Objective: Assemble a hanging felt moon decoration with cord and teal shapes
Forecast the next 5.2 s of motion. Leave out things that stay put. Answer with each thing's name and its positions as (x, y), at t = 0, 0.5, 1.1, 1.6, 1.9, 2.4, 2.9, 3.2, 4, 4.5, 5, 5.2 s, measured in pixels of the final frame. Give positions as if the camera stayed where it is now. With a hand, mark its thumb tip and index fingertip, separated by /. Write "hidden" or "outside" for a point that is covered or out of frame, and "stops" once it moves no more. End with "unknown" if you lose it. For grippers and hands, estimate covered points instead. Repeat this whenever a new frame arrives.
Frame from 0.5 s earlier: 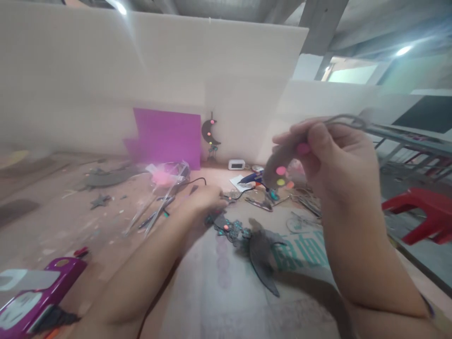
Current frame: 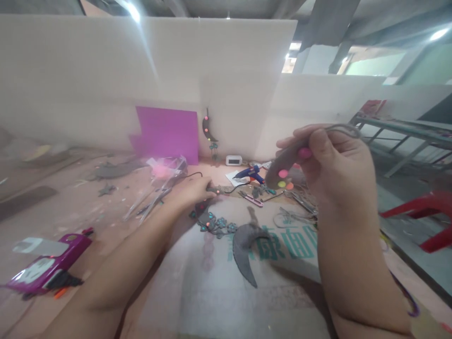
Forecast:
grey felt moon with loop, pink and yellow pompoms: (282, 165) (275, 167) (271, 177) (265, 173) (268, 176) (272, 174) (284, 166) (293, 158) (297, 163) (288, 166) (268, 173) (228, 159)
grey felt moon with orange pompoms and dangling teal shapes: (205, 204) (187, 172) (182, 115) (186, 159) (190, 157) (198, 143) (209, 134) (207, 140) (206, 133) (208, 131) (205, 215) (205, 226)
left hand: (215, 196)/(210, 191) (195, 146)/(197, 139) (188, 73)/(187, 64) (190, 125)/(192, 115) (196, 132)/(198, 122) (196, 122)/(197, 118) (210, 117)/(209, 118) (208, 124)/(207, 126) (206, 118)/(205, 118) (209, 115)/(207, 117) (211, 187)/(207, 189) (209, 190)/(207, 185)
right hand: (311, 130)/(294, 137) (298, 131)/(279, 139) (287, 136)/(268, 150) (282, 140)/(268, 150) (285, 137)/(271, 150) (290, 138)/(276, 148) (303, 137)/(285, 147) (314, 128)/(296, 139) (316, 133)/(294, 144) (302, 136)/(285, 146) (276, 138)/(263, 142) (226, 126)/(222, 131)

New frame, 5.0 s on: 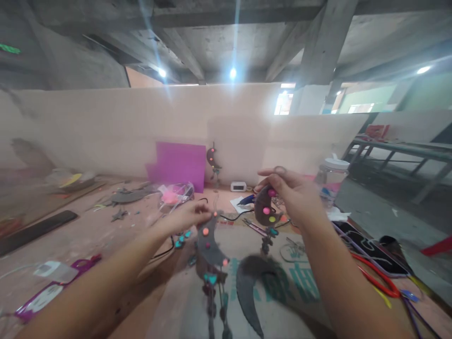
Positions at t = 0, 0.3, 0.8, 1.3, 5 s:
grey felt moon with loop, pink and yellow pompoms: (263, 203) (231, 189) (219, 162) (222, 160) (210, 170)
grey felt moon with orange pompoms and dangling teal shapes: (208, 245) (208, 257) (208, 257) (208, 257) hidden
plain grey felt crescent: (246, 286) (246, 286) (246, 286) (246, 286) (264, 252)
left hand: (214, 215)/(210, 217) (213, 217)/(211, 212) (208, 174)/(208, 174) (202, 171)/(204, 170) unknown
right hand: (267, 174)/(258, 175) (227, 161)/(224, 165) (212, 139)/(213, 142) (213, 141)/(213, 144) (272, 264)/(265, 257)

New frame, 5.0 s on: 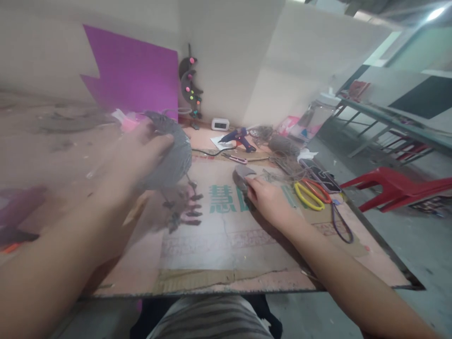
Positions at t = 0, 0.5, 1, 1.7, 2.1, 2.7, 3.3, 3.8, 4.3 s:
grey felt moon with orange pompoms and dangling teal shapes: hidden hidden (188, 159) (190, 159) (190, 169) (199, 159) (195, 180) (197, 168) (198, 167)
plain grey felt crescent: (244, 179) (246, 169) (222, 174) stops
right hand: (249, 188)/(243, 184) (245, 192)/(246, 190) (246, 189)/(246, 179) (201, 213)/(196, 211) (209, 222)/(206, 228) (202, 171)/(200, 171) (199, 185)/(200, 191) (204, 164)/(208, 156) (233, 197)/(228, 192)

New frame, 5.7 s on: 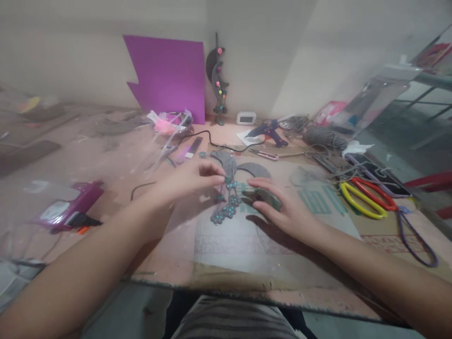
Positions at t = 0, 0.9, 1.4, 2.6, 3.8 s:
length of thin grey cord: (239, 185) (260, 157) (227, 189) (228, 183) (301, 186)
left hand: (227, 181)/(223, 182) (216, 167)/(211, 172) (218, 189)/(213, 195) (221, 179)/(209, 190) (299, 181)/(286, 192)
right hand: (253, 204)/(245, 186) (302, 143)/(302, 142) (238, 194)/(235, 194) (237, 200)/(236, 198) (313, 185)/(309, 189)

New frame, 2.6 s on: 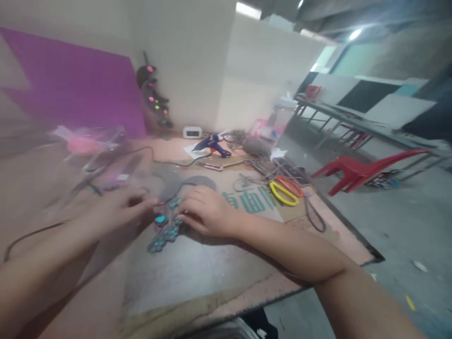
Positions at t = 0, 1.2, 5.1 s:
length of thin grey cord: (168, 203) (238, 192) (239, 187)
left hand: (160, 200)/(148, 215) (234, 188)/(228, 200) (237, 177)/(220, 191)
right hand: (177, 220)/(178, 218) (246, 190)/(245, 193) (228, 203)/(217, 191)

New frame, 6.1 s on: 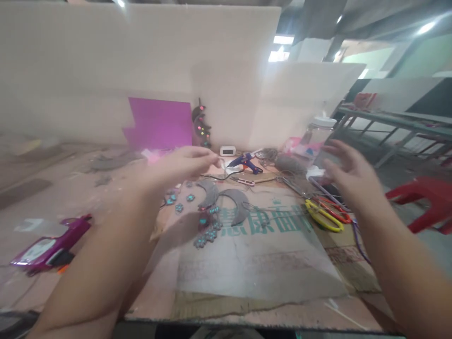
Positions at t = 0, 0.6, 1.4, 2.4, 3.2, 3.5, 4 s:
length of thin grey cord: (230, 176) (236, 204) (251, 195) (233, 213) (224, 211) (231, 220) (229, 218)
left hand: (229, 165)/(224, 173) (214, 205)/(209, 212) (196, 205)/(200, 207) (196, 215)/(203, 216) (211, 208)/(214, 206) (223, 216)/(227, 214) (223, 215)/(226, 212)
right hand: (319, 165)/(327, 146) (258, 203)/(258, 209) (267, 196)/(267, 190) (246, 202)/(242, 198) (237, 215)/(233, 213) (237, 217)/(235, 221) (230, 233)/(231, 234)

